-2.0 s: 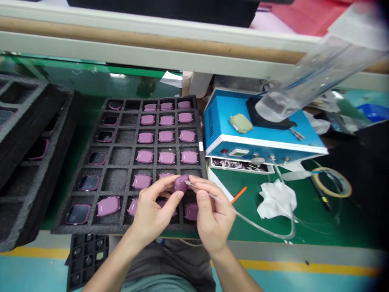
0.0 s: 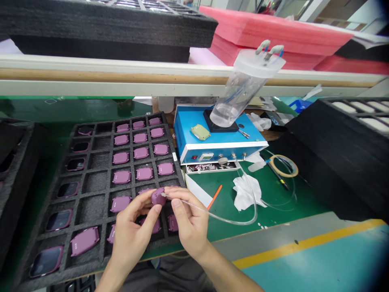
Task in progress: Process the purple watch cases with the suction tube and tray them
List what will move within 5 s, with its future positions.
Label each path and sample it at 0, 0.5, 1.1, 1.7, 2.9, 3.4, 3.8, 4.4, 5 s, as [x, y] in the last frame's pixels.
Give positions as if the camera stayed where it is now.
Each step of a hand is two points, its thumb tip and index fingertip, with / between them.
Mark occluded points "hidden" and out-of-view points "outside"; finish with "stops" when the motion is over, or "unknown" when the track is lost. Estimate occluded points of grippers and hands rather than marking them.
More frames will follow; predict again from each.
purple watch case: [159, 197] [158, 199] [158, 198] [145, 208] [90, 214] stops
purple watch case: [46, 261] [46, 261] [46, 261] [46, 261] [139, 203] [160, 202] stops
clear suction tube: [229, 221] [229, 224] [228, 222] [219, 234] [234, 236] [228, 231] stops
left hand: [160, 203]/[158, 192] [159, 204]/[159, 192] [159, 204]/[158, 192] [139, 212]/[144, 196] [132, 213]/[136, 197] [160, 206]/[162, 193] stops
right hand: [175, 200]/[167, 198] [175, 200]/[166, 200] [175, 200]/[165, 199] [176, 211]/[171, 209] [176, 207]/[170, 204] stops

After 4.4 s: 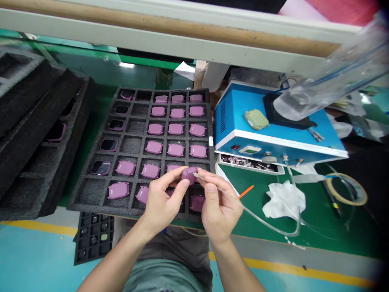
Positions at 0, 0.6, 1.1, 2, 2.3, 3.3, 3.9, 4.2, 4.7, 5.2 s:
purple watch case: [190, 176] [190, 176] [188, 173] [187, 172] [187, 172] [187, 172] [187, 172] [188, 172] [136, 149] [131, 147]
purple watch case: [100, 168] [100, 168] [100, 168] [100, 168] [100, 168] [100, 168] [100, 168] [100, 168] [105, 173] [109, 177]
clear suction tube: [267, 225] [267, 225] [269, 222] [272, 221] [272, 220] [271, 220] [272, 220] [270, 226] [266, 235] [239, 216]
left hand: [189, 180]/[192, 168] [189, 180]/[192, 168] [188, 178]/[188, 167] [187, 177]/[187, 166] [187, 177]/[188, 166] [187, 177]/[187, 166] [186, 176]/[187, 166] [187, 178]/[192, 169] [129, 145]/[143, 144] [104, 184]/[115, 180]
right hand: [207, 185]/[200, 180] [208, 185]/[201, 180] [208, 181]/[200, 178] [209, 180]/[201, 176] [209, 180]/[200, 176] [208, 179]/[199, 175] [208, 179]/[199, 176] [208, 183]/[199, 179] [208, 189]/[201, 185] [206, 194]/[205, 187]

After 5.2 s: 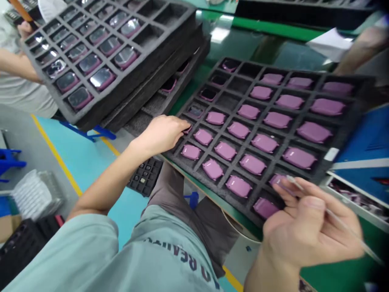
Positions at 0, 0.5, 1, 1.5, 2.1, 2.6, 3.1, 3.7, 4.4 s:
purple watch case: [186, 129] [266, 151] [294, 160] [291, 161] [288, 161] [290, 158] [287, 160] [283, 160] [279, 159]
clear suction tube: [362, 243] outside outside outside outside outside outside outside outside
left hand: [181, 133]/[187, 134] [254, 153]/[264, 146] [279, 165]/[286, 159] [280, 166]/[287, 160] [279, 167]/[286, 159] [280, 163]/[283, 154] [279, 164]/[286, 157] [277, 163]/[284, 155] [278, 162]/[283, 154]
right hand: [304, 193]/[306, 186] [313, 191]/[309, 185] [305, 184]/[299, 176] [304, 184]/[296, 176] [305, 184]/[296, 176] [319, 178]/[307, 168] [313, 180]/[302, 170] [314, 178]/[304, 169] [317, 177]/[308, 167]

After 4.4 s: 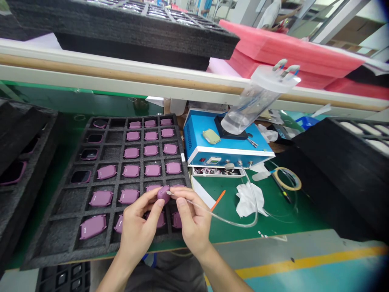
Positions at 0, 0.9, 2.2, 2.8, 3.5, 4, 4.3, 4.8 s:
purple watch case: [163, 195] [112, 153] stops
purple watch case: [80, 176] hidden [164, 195] [164, 195] stops
clear suction tube: [230, 222] [232, 233] [230, 229] [230, 229] [231, 223] stops
left hand: [164, 198]/[164, 188] [93, 164]/[102, 158] [166, 201]/[166, 189] [165, 201]/[166, 188] [165, 199]/[164, 186] stops
right hand: [180, 198]/[172, 197] [182, 207]/[176, 204] [181, 202]/[174, 199] [180, 202]/[174, 199] [180, 197]/[172, 195] stops

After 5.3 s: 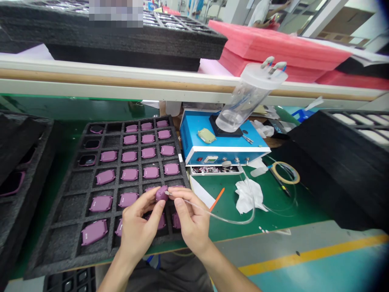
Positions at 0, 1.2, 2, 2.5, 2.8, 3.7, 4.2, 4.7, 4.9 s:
purple watch case: [162, 194] [111, 143] stops
purple watch case: [87, 161] [85, 162] [160, 196] [159, 196] [160, 197] [161, 195] stops
clear suction tube: [229, 221] [233, 233] [228, 227] [226, 226] [226, 227] [226, 222] stops
left hand: [163, 199]/[162, 188] [90, 167]/[96, 160] [168, 202]/[169, 189] [167, 202]/[167, 189] stops
right hand: [178, 198]/[169, 196] [178, 208]/[172, 206] [180, 203]/[173, 200] [179, 203]/[173, 200] [179, 203]/[173, 200] [179, 200]/[171, 198] stops

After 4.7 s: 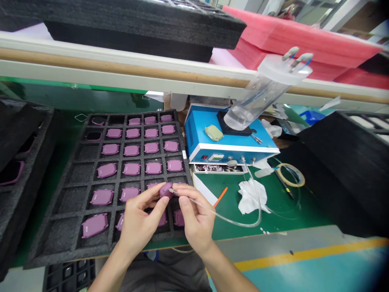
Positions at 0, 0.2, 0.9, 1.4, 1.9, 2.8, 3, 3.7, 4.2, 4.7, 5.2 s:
purple watch case: [167, 191] [166, 191] [166, 191] [166, 191] [116, 121] [114, 126] stops
purple watch case: [93, 135] [93, 135] [93, 135] [93, 135] [98, 137] [106, 140] [166, 195] stops
clear suction tube: [235, 223] [235, 223] [235, 223] [235, 222] [238, 233] [240, 234] [241, 235] [235, 231] stops
left hand: [169, 196]/[169, 184] [169, 196]/[169, 184] [168, 197]/[168, 184] [166, 198]/[167, 185] [117, 120]/[120, 116] [109, 152]/[114, 144] [162, 195]/[167, 184] [169, 200]/[171, 186] stops
right hand: [183, 196]/[174, 195] [182, 196]/[174, 195] [182, 196]/[174, 194] [183, 197]/[174, 195] [182, 204]/[175, 201] stops

